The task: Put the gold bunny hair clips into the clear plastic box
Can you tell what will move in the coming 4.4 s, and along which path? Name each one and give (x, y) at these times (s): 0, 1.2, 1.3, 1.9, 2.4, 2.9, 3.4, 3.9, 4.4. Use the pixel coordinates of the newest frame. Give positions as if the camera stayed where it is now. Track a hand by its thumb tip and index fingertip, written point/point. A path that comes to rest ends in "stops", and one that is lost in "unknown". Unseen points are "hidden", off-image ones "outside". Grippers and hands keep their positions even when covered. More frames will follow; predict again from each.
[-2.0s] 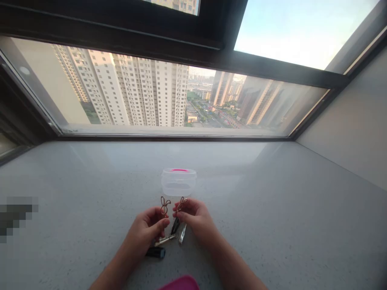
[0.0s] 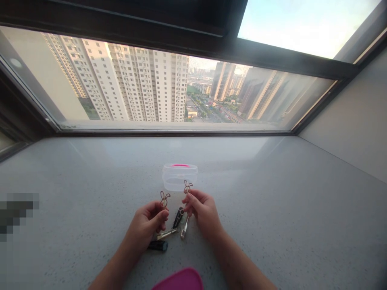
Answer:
gold bunny hair clip: (164, 201) (171, 204) (171, 204) (189, 192) (189, 185) (188, 180) (182, 182) stops
straight gold hair clip: (185, 227) (185, 227) (185, 227) (185, 227) (185, 227) (185, 227) (185, 227) (184, 232) (185, 209)
left hand: (168, 211)/(167, 212) (174, 216)/(171, 222) (175, 216)/(172, 224) (173, 214)/(173, 214) (171, 211)/(171, 216) (172, 211)/(171, 214) (175, 224)/(175, 221) (167, 236)/(173, 235) (172, 225)/(175, 227)
right hand: (188, 194)/(185, 193) (173, 223)/(169, 211) (175, 219)/(170, 211) (190, 193)/(188, 198) (192, 193)/(188, 186) (194, 201)/(190, 181) (181, 218)/(177, 210) (188, 238)/(175, 236) (185, 208)/(184, 204)

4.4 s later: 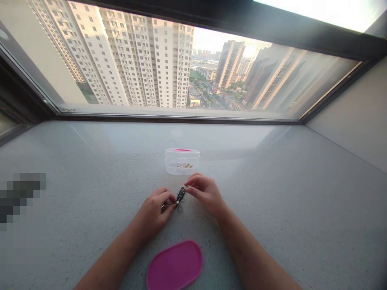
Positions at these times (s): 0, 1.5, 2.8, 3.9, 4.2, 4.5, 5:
straight gold hair clip: (169, 205) (165, 191) (170, 196) (172, 189) (165, 189) (162, 184) (161, 184)
straight gold hair clip: (187, 188) (179, 183) (174, 199) (176, 191) (177, 186) (179, 183) (181, 185)
left hand: (173, 204)/(176, 207) (166, 185)/(163, 186) (169, 192)/(165, 188) (175, 197)/(177, 193) (172, 195)/(172, 195) (166, 189)/(169, 190) (165, 187)/(167, 185)
right hand: (186, 190)/(185, 186) (185, 188)/(181, 180) (175, 204)/(172, 201) (177, 197)/(175, 197) (179, 193)/(175, 192) (182, 189)/(179, 193) (184, 192)/(180, 193)

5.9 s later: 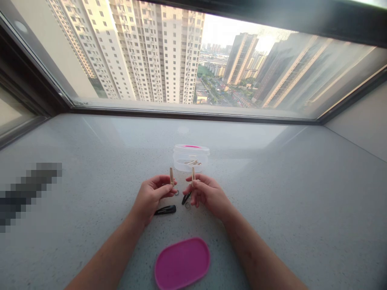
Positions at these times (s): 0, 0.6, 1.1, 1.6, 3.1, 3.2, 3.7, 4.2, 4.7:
left hand: (175, 185)/(176, 181) (174, 185)/(174, 182) (174, 186)/(174, 181) (174, 187)/(175, 182) (173, 182)/(172, 182) (173, 183)/(173, 182) (176, 185)/(177, 183) (176, 183)/(176, 177) (175, 182)/(172, 167)
right hand: (193, 181)/(188, 181) (194, 186)/(190, 183) (195, 186)/(191, 184) (194, 189)/(191, 184) (190, 188)/(185, 185) (190, 188)/(185, 185) (189, 188)/(185, 184) (189, 187)/(187, 182) (187, 192)/(185, 178)

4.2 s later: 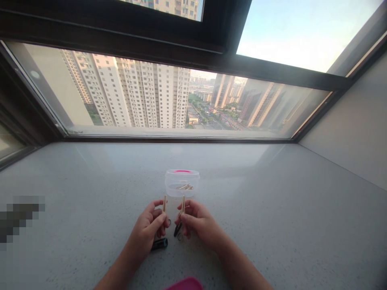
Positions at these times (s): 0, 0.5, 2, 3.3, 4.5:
left hand: (168, 212)/(169, 205) (167, 211)/(165, 194) (166, 212)/(164, 195) (167, 212)/(164, 195) (168, 214)/(169, 212)
right hand: (181, 215)/(180, 210) (179, 221)/(178, 206) (180, 219)/(179, 198) (180, 218)/(180, 198) (180, 218)/(176, 214)

